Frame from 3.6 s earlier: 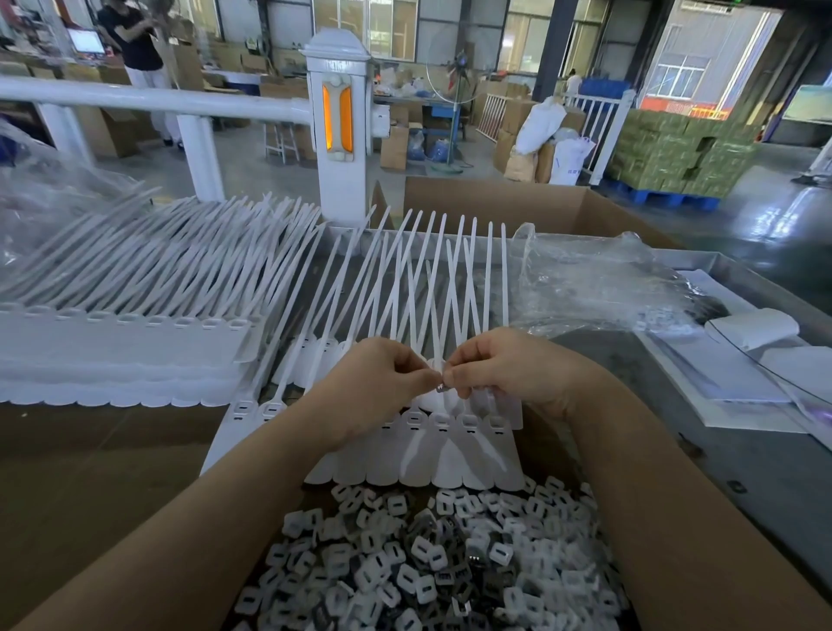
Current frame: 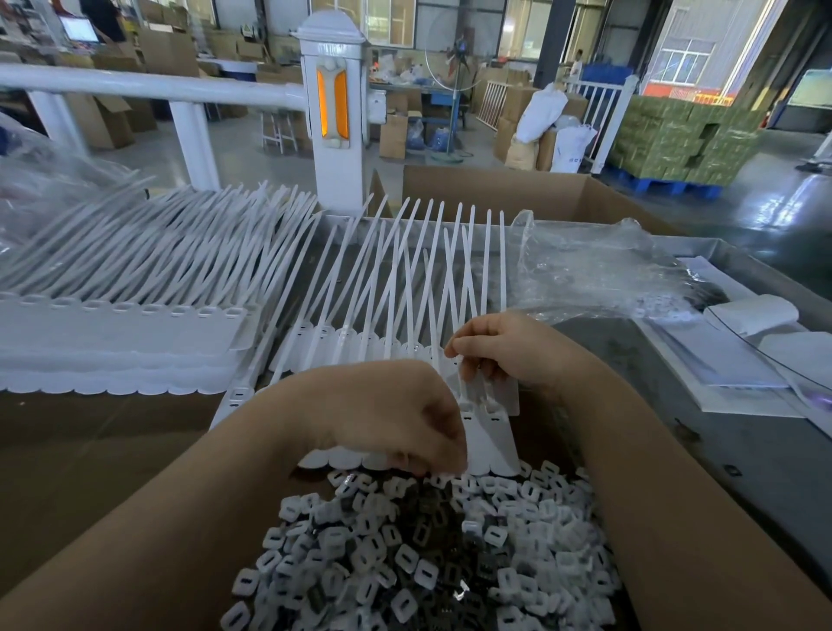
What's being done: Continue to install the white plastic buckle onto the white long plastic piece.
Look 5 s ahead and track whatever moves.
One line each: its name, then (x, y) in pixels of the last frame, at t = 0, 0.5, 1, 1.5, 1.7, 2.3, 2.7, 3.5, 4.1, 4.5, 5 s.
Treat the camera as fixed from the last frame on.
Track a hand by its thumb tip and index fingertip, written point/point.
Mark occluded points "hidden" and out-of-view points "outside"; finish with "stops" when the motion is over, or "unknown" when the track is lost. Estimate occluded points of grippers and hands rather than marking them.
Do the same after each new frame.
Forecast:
small metal clip: hidden (440, 373) (440, 366) (441, 369) (441, 372) (467, 400) (464, 403) stops
left hand: (467, 459)/(458, 467) (449, 364)/(441, 366) (446, 356)/(444, 363) (447, 370)/(443, 375) (444, 370)/(442, 377) (473, 380)/(468, 400) (468, 391)/(460, 398) (470, 393)/(474, 398) (463, 405)/(468, 399) (477, 398)/(469, 398) (444, 484)/(437, 472)
right hand: (453, 343)/(448, 356) (439, 385)/(437, 375) (435, 373)/(440, 364) (432, 380)/(443, 371) (433, 383)/(443, 376) (449, 328)/(443, 353) stops

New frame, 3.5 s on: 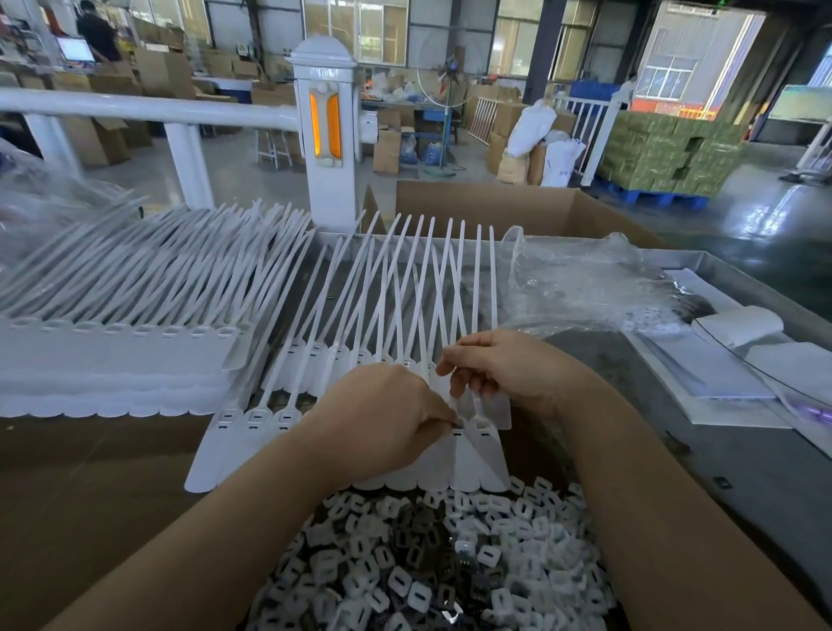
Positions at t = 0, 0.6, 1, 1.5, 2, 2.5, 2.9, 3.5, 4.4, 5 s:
small metal clip: hidden hidden hidden hidden hidden (436, 379) (439, 377) (443, 366) (481, 420) (481, 425)
left hand: (461, 412)/(466, 417) (454, 425)/(460, 418) (469, 418)/(461, 416) (436, 505)/(429, 493) (439, 540)/(426, 510) (440, 384)/(436, 395) (437, 374)/(438, 382) (447, 360)/(440, 382) (484, 402)/(486, 410) (475, 409)/(497, 409)
right hand: (442, 348)/(437, 372) (441, 348)/(436, 372) (441, 347)/(436, 372) (441, 349)/(438, 373) (442, 350)/(437, 373) (441, 363)/(436, 377) (438, 377)/(437, 380) (446, 348)/(436, 364) stops

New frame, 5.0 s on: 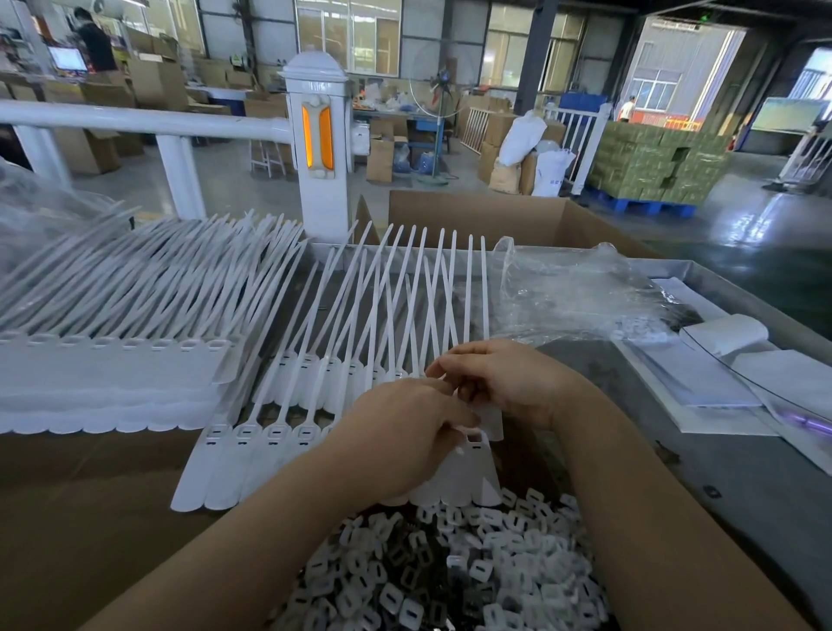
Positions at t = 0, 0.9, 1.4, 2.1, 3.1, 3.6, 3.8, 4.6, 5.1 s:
small white plastic buckle: hidden hidden hidden (415, 386) (413, 383) (422, 425) (421, 433) stops
left hand: (468, 419)/(489, 419) (508, 527)/(515, 521) (487, 463)/(491, 462) (411, 388)/(404, 370) (403, 396)/(397, 369) (388, 398)/(398, 396) (391, 399)/(399, 394) (397, 400)/(401, 394) (368, 377)/(383, 376)
right hand: (438, 359)/(426, 378) (440, 360)/(426, 380) (439, 365)/(428, 380) (416, 385)/(418, 391) (418, 383)/(415, 386) (424, 419)/(427, 426) (424, 424)/(430, 433) (416, 436)/(428, 432) (356, 475)/(346, 465)

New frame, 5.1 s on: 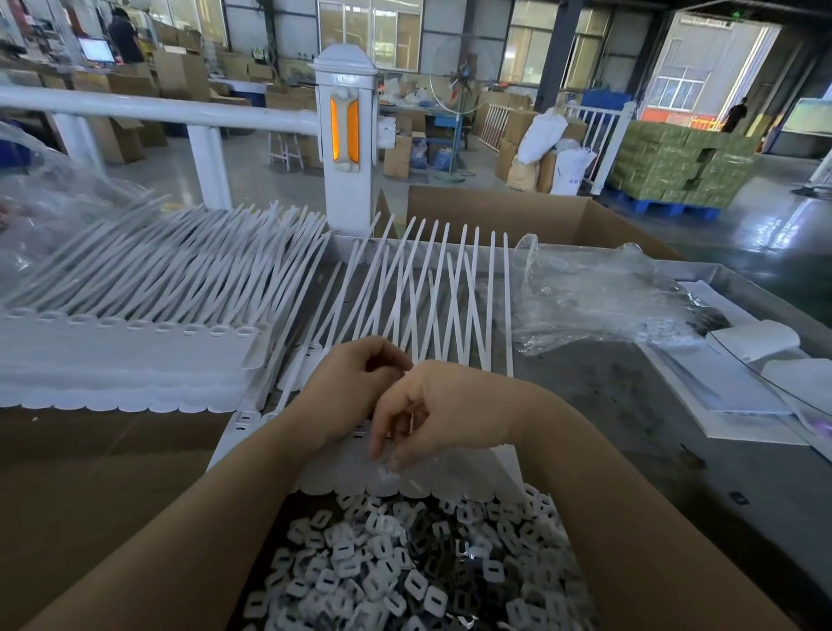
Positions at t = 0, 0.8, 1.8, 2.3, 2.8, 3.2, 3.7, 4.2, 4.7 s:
small white plastic buckle: (386, 466) (423, 367) (471, 415) (471, 427) stops
left hand: (392, 369)/(407, 368) (417, 370)/(418, 376) (437, 381)/(440, 346) (436, 379)/(433, 346) (436, 380)/(433, 347) (416, 370)/(429, 346) (413, 365)/(424, 356) (419, 344)/(425, 354) (447, 371)/(443, 382)
right hand: (381, 464)/(371, 453) (419, 364)/(430, 368) (471, 409)/(476, 409) (470, 423)/(485, 429) (476, 431)/(498, 432) (401, 503)/(385, 495) (379, 523)/(373, 510) (447, 371)/(440, 369) (450, 385)/(445, 373)

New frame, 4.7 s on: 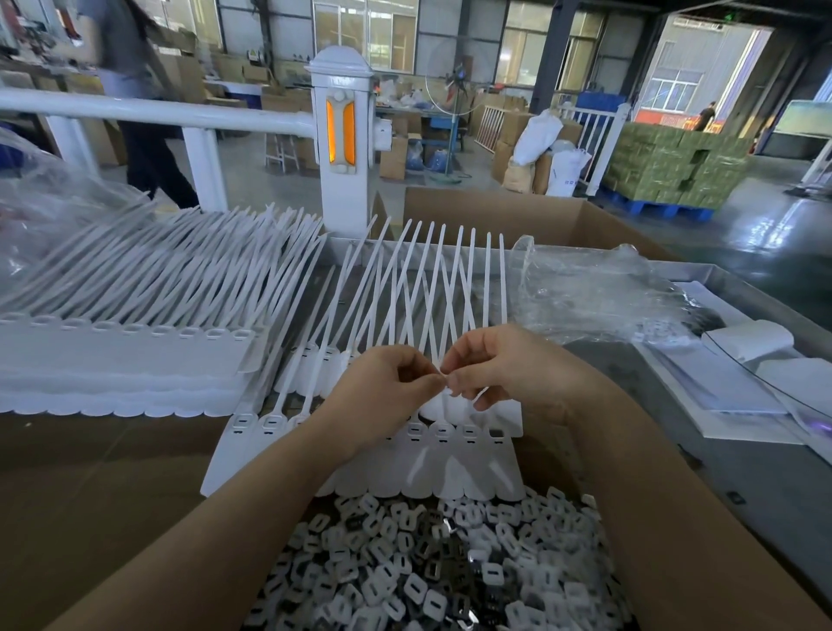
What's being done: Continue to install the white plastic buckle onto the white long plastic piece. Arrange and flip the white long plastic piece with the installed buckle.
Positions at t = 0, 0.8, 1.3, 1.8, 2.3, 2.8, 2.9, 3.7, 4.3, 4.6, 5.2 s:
strip of white plastic seal ties: (378, 410) (378, 410) (378, 410) (378, 410) (378, 410) (378, 410) (378, 410) (381, 403) (417, 360) (443, 333) (432, 330)
small white plastic buckle: (445, 380) (495, 429) (496, 431) (498, 433) (500, 435) (500, 437) (500, 437) (498, 414) hidden hidden hidden
left hand: (444, 373)/(440, 385) (493, 410)/(492, 423) (508, 407)/(505, 412) (492, 447)/(498, 435) (479, 441)/(509, 421) (479, 447)/(510, 421) (478, 450)/(510, 423) (449, 407)/(430, 360) (366, 327)/(346, 313) (343, 301)/(330, 325) (343, 356)/(344, 308)
right hand: (447, 387)/(442, 376) (464, 349)/(456, 354) (463, 347)/(456, 355) (465, 349)/(458, 356) (464, 349)/(458, 356) (462, 350)/(457, 355) (463, 350)/(457, 356) (457, 357)/(472, 378) (496, 306)/(478, 303) (531, 277)/(514, 266) (533, 291)/(516, 293)

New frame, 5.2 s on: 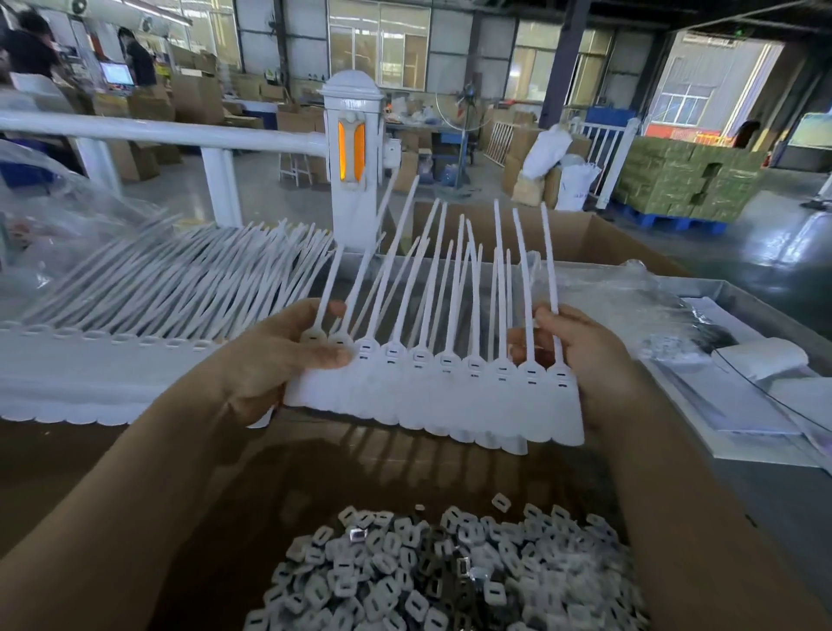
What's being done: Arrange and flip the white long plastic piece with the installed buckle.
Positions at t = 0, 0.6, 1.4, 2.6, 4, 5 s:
strip of white plastic seal ties: (438, 345) (430, 353) (417, 347) (429, 342) stops
strip of white plastic seal ties: (150, 332) (150, 332) (150, 332) (147, 332) (310, 370) (436, 400)
left hand: (351, 369)/(352, 322) (358, 350)/(350, 303) (411, 405)/(416, 355) (271, 340)/(258, 328) (473, 353)/(469, 338) (415, 398)/(402, 348)
right hand: (539, 307)/(522, 308) (478, 363)/(504, 317) (417, 418)/(414, 360) (445, 391)/(427, 354) (432, 363)/(419, 349) (488, 400)/(485, 384)

